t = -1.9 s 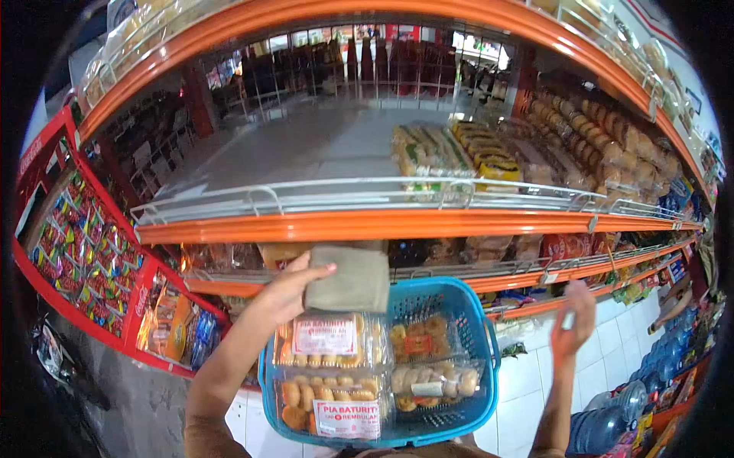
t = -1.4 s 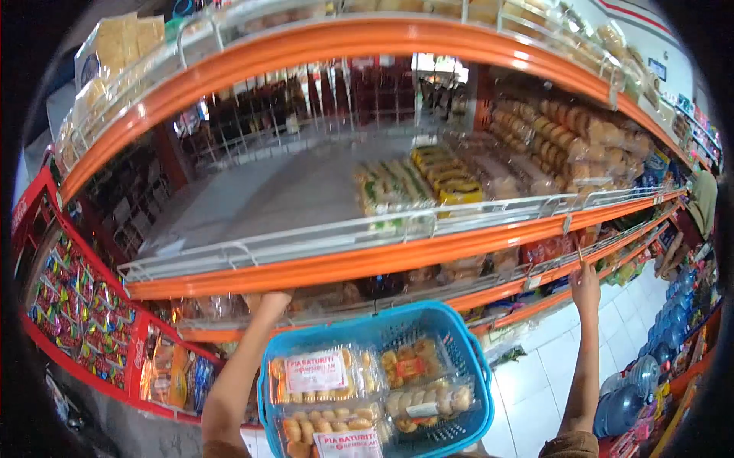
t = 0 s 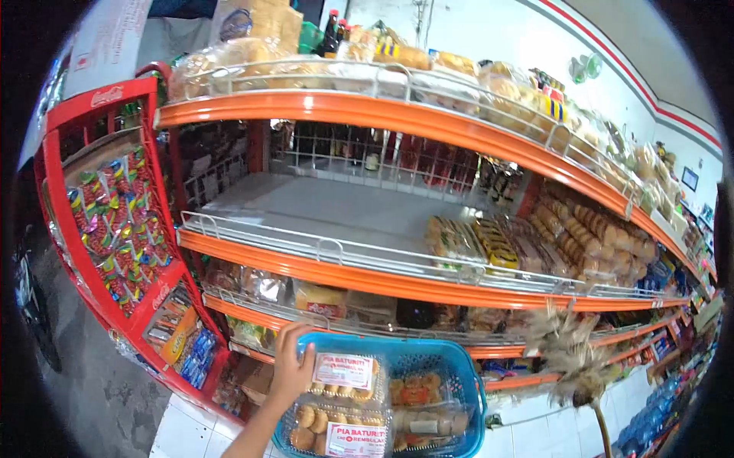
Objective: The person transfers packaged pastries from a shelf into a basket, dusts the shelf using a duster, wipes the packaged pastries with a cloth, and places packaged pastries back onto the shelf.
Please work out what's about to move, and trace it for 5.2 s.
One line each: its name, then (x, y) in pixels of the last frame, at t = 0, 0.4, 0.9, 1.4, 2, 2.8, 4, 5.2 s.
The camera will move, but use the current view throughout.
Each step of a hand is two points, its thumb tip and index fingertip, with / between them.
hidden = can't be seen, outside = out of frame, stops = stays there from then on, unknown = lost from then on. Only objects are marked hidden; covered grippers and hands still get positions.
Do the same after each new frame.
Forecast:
feather duster with wooden handle: (577, 372) (645, 307) (624, 313) (492, 327) (274, 202) (261, 180) (360, 196) (325, 227)
left hand: (317, 349)/(317, 332) (296, 352)/(292, 340) (284, 349)/(289, 346) (280, 346)/(286, 344) (282, 352)/(291, 350) stops
right hand: (585, 410)/(591, 400) (592, 454)/(599, 439) outside outside (305, 273)/(305, 264) (282, 224)/(287, 214) (427, 225)/(426, 221) (487, 225)/(459, 237)

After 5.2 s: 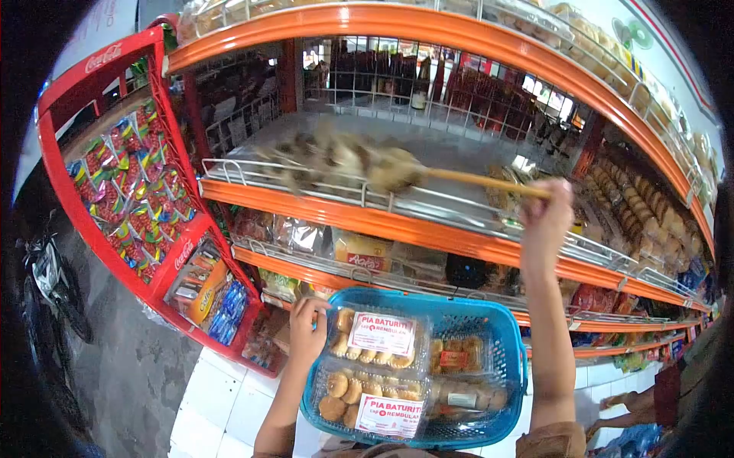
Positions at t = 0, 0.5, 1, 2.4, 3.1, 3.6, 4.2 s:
feather duster with wooden handle: (373, 167) (356, 115) (333, 128) (302, 131) (372, 170) (475, 192) (273, 153)
right hand: (567, 181)/(533, 191) (439, 125)/(432, 129) (353, 190)/(361, 178) (318, 199)/(323, 191) (549, 206)/(518, 208) (622, 276)/(601, 273) (390, 232)/(378, 213)

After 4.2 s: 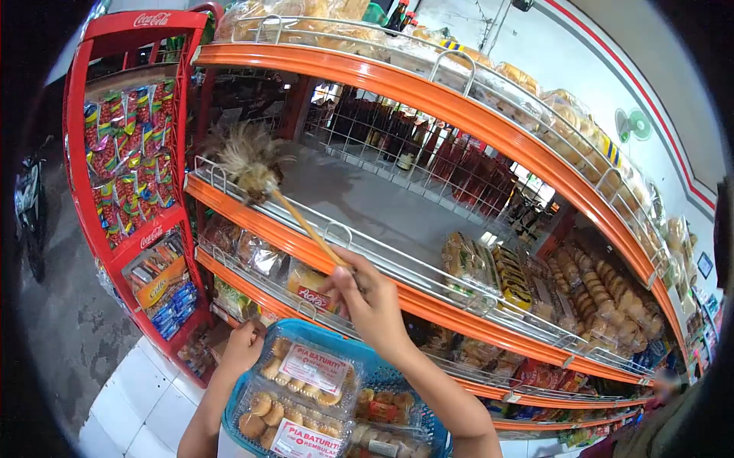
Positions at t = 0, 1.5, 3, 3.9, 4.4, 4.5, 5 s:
feather duster with wooden handle: (258, 172) (229, 150) (202, 317) (222, 291) (214, 325) (256, 295) (232, 315)
left hand: (262, 335)/(261, 331) (261, 332)/(261, 331) (214, 356)/(210, 341) (214, 357)/(216, 358) (237, 367)/(240, 361) (245, 365)/(247, 365) (234, 362)/(235, 362)
right hand: (339, 269)/(333, 251) (342, 315)/(348, 278) (260, 317)/(260, 308) (279, 314)/(275, 301) (314, 337)/(294, 318) (329, 329)/(312, 312) (341, 330)/(321, 312)

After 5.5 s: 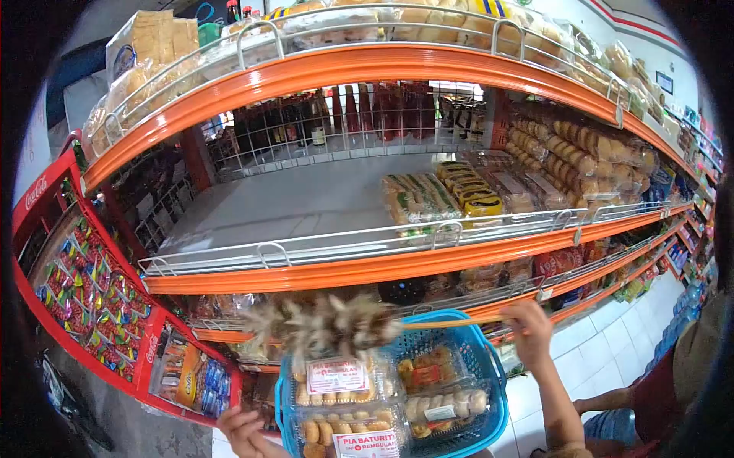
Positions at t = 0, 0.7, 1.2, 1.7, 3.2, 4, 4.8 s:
feather duster with wooden handle: (350, 326) (602, 324) (609, 295) (590, 257) (561, 264) stops
clear sleeve of pale round pastries: (445, 408) (445, 408) (445, 408) (445, 408) (429, 410) (431, 409) (429, 387)
left hand: (250, 425)/(257, 416) (254, 423)/(265, 413) (253, 413)/(271, 407) (299, 409)/(300, 410) (285, 393)/(285, 386) (346, 397)/(342, 377) (524, 401)/(541, 394)
right hand: (504, 321)/(505, 309) (591, 392)/(589, 395) (603, 377)/(599, 379) (598, 318)/(597, 311) (440, 427)/(428, 404) (449, 413)/(438, 391) (454, 396)/(439, 372)

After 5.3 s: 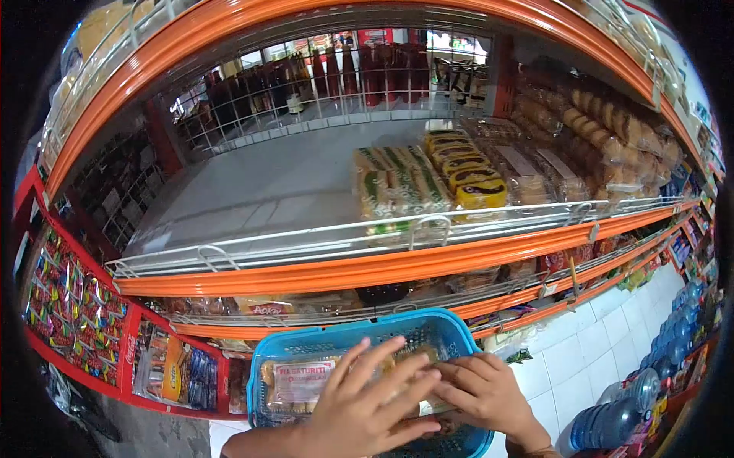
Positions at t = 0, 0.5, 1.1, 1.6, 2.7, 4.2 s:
clear sleeve of pale round pastries: (427, 401) (335, 322) (318, 191) (323, 192) (325, 199) (332, 195)
left hand: (436, 416)/(443, 376) (365, 353)/(280, 292) (304, 138)/(325, 148) (312, 166)/(288, 160) (336, 154)/(334, 162) (307, 116)/(295, 104)
right hand: (444, 404)/(424, 377) (362, 366)/(360, 314) (400, 371)/(396, 350) (391, 358)/(385, 331) (391, 343)/(382, 325) (393, 333)/(389, 317)

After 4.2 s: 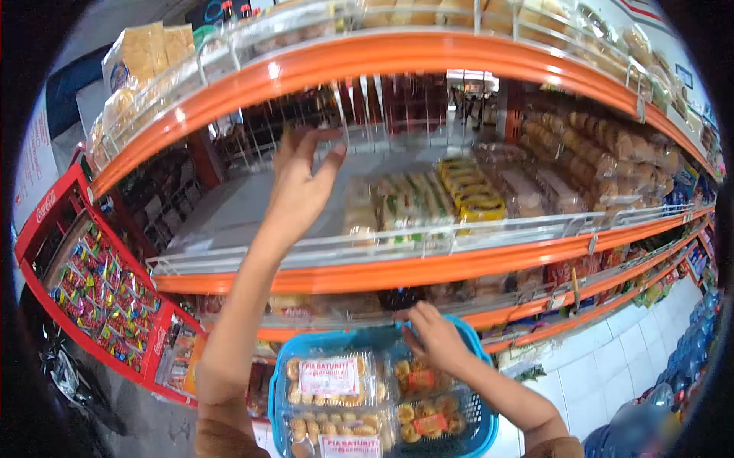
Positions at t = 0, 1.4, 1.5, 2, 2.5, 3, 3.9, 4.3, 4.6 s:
grey-green folded cloth: hidden hidden hidden hidden (324, 302) (399, 366) (374, 342) (355, 359) (350, 379)
clear Pia Baturiti pastry box: (326, 380) (343, 355) (346, 348) (354, 349) (369, 366) (364, 358) (363, 368) (368, 365) (376, 349)
left hand: (342, 150)/(332, 139) (262, 319)/(272, 313) (263, 322)/(280, 312) (316, 341)/(327, 334) (353, 352)/(365, 351) (333, 339)/(359, 344) (342, 343)/(365, 345) (326, 335)/(361, 343) (315, 333)/(359, 340)
right hand: (408, 331)/(405, 316) (376, 335)/(384, 322) (388, 325)/(396, 311) (402, 300)/(405, 295) (351, 317)/(340, 292) (423, 320)/(443, 287) (378, 361)/(378, 320) (375, 368)/(357, 348) (366, 392)/(341, 375)

